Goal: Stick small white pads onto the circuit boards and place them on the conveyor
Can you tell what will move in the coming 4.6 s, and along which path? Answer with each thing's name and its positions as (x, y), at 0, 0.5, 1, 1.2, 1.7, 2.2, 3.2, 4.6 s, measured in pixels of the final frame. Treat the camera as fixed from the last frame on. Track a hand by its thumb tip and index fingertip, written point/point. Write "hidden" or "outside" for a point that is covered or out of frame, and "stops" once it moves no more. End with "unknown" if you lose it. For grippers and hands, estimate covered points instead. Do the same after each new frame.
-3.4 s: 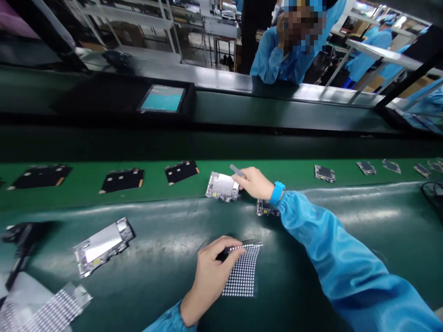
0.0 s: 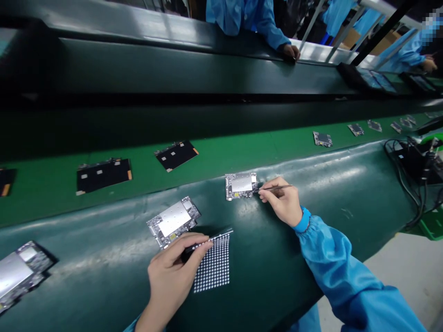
sheet of small white pads: (214, 264) (213, 264) (213, 263) (213, 264) (213, 270) (210, 274) (211, 269) (213, 267)
metal tweezers: (273, 188) (274, 187) (274, 188) (281, 189) (254, 160) (234, 206) (237, 218) (259, 192)
circuit board with silver shield: (241, 185) (241, 185) (241, 185) (241, 185) (257, 150) (291, 141) stops
circuit board with silver shield: (174, 220) (174, 220) (174, 220) (174, 220) (174, 220) (213, 206) (225, 205) (225, 205)
left hand: (209, 241)/(208, 241) (208, 240)/(208, 241) (208, 241)/(206, 241) (207, 241)/(206, 241) (212, 242)/(213, 245) (211, 247)/(212, 249) (211, 244)/(212, 246) (209, 243)/(210, 246)
right hand: (260, 191)/(262, 193) (260, 190)/(262, 193) (261, 189)/(263, 194) (266, 191)/(260, 194) (242, 170)/(240, 157) (227, 213)/(216, 196) (224, 230)/(231, 240) (246, 200)/(251, 198)

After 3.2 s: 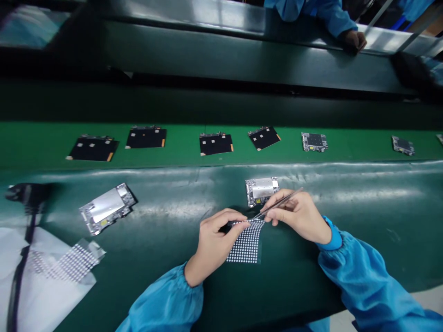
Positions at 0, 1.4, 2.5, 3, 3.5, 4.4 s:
metal tweezers: (277, 204) (298, 185) (274, 197) (308, 160) (299, 141) (244, 145)
circuit board with silver shield: (262, 191) (262, 191) (271, 182) (319, 149) (328, 145) (359, 132)
circuit board with black film and silver shield: (216, 144) (216, 144) (216, 144) (216, 144) (216, 144) (242, 134)
left hand: (247, 220)/(248, 222) (245, 219)/(246, 222) (244, 219)/(237, 217) unknown
right hand: (264, 211)/(268, 222) (284, 190)/(288, 190) (270, 196)/(267, 173) (311, 163)/(307, 146) (299, 146)/(294, 128) (245, 150)/(238, 142)

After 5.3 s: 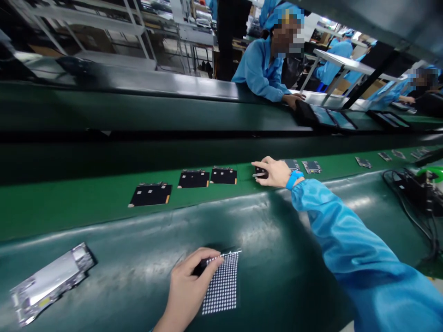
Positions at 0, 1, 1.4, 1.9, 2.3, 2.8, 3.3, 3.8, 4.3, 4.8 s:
metal tweezers: (260, 174) (254, 220) (245, 236) (248, 229) (274, 213) (270, 216) (271, 219) (249, 232) (273, 174) (229, 180)
circuit board with black film and silver shield: (262, 172) (242, 225) (242, 225) (242, 225) (242, 225) (242, 225) (242, 225) (241, 221) (266, 196) (293, 169)
circuit board with black film and silver shield: (194, 179) (194, 179) (194, 179) (194, 179) (194, 179) (194, 179) (194, 179) (194, 179) (194, 179) (227, 170)
right hand: (257, 181)/(252, 164) (252, 216)/(246, 228) (235, 246)/(236, 248) (240, 235)/(242, 236) (263, 217)/(267, 216) (261, 218)/(267, 218) (263, 224)/(268, 225) (247, 231)/(238, 209) (270, 178)/(268, 160) (229, 183)/(226, 176)

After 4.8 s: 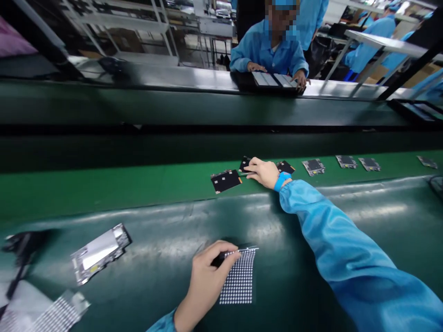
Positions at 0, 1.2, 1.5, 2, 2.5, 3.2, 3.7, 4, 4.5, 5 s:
metal tweezers: (246, 174) (222, 188) (175, 211) (304, 171) (270, 210) (268, 234) (263, 235) (266, 214) (274, 193) (254, 197)
circuit board with black film and silver shield: (285, 168) (285, 168) (285, 168) (304, 168) (247, 217) (243, 219) stops
circuit board with black film and silver shield: (248, 165) (213, 184) (166, 206) (176, 218) stops
circuit board with black film and silver shield: (226, 181) (207, 190) (161, 212) (174, 222) stops
right hand: (246, 178)/(244, 171) (223, 190)/(219, 174) (173, 217)/(179, 193) (299, 170)/(305, 167) (262, 207)/(267, 214) (253, 248)/(253, 242) (249, 246)/(255, 254) (253, 219)/(256, 222) (257, 200)/(265, 198) (239, 205)/(246, 203)

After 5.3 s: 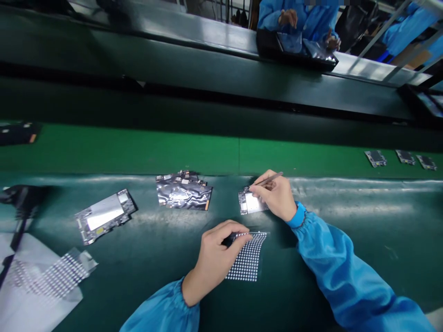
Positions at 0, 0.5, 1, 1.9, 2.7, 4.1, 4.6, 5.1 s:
metal tweezers: (267, 181) (263, 188) (273, 179) (274, 180) (311, 193) (253, 182) (265, 182) (259, 174)
circuit board with black film and silver shield: (253, 200) (253, 200) (263, 164) (329, 155) stops
circuit board with black film and silver shield: (183, 190) (183, 190) (183, 190) (257, 193) (250, 170) (250, 170) (253, 185) (252, 188)
right hand: (250, 188)/(255, 187) (253, 189)/(255, 190) (278, 185)/(263, 178) (265, 186)/(267, 188) (296, 193)/(283, 203) (243, 187)/(241, 190) (254, 185)/(255, 188) (249, 177)/(251, 181)

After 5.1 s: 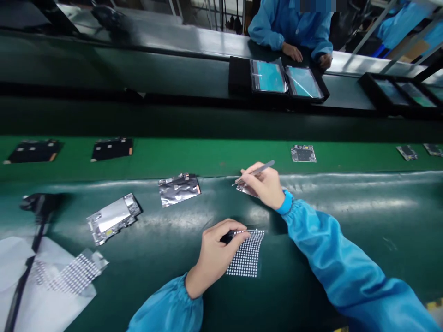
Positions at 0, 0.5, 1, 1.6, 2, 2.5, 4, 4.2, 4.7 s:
metal tweezers: (255, 172) (276, 170) (274, 162) (267, 163) (266, 166) (266, 172) (227, 169) (275, 179) (286, 202)
circuit board with black film and silver shield: (179, 190) (179, 190) (179, 190) (179, 190) (179, 190) (179, 190) (208, 168) (250, 176) (254, 181)
right hand: (244, 176)/(247, 180) (262, 174)/(265, 176) (260, 165)/(264, 168) (255, 165)/(259, 168) (255, 169)/(257, 170) (255, 173)/(256, 176) (223, 170)/(222, 177) (257, 184)/(256, 198) (284, 195)/(277, 205)

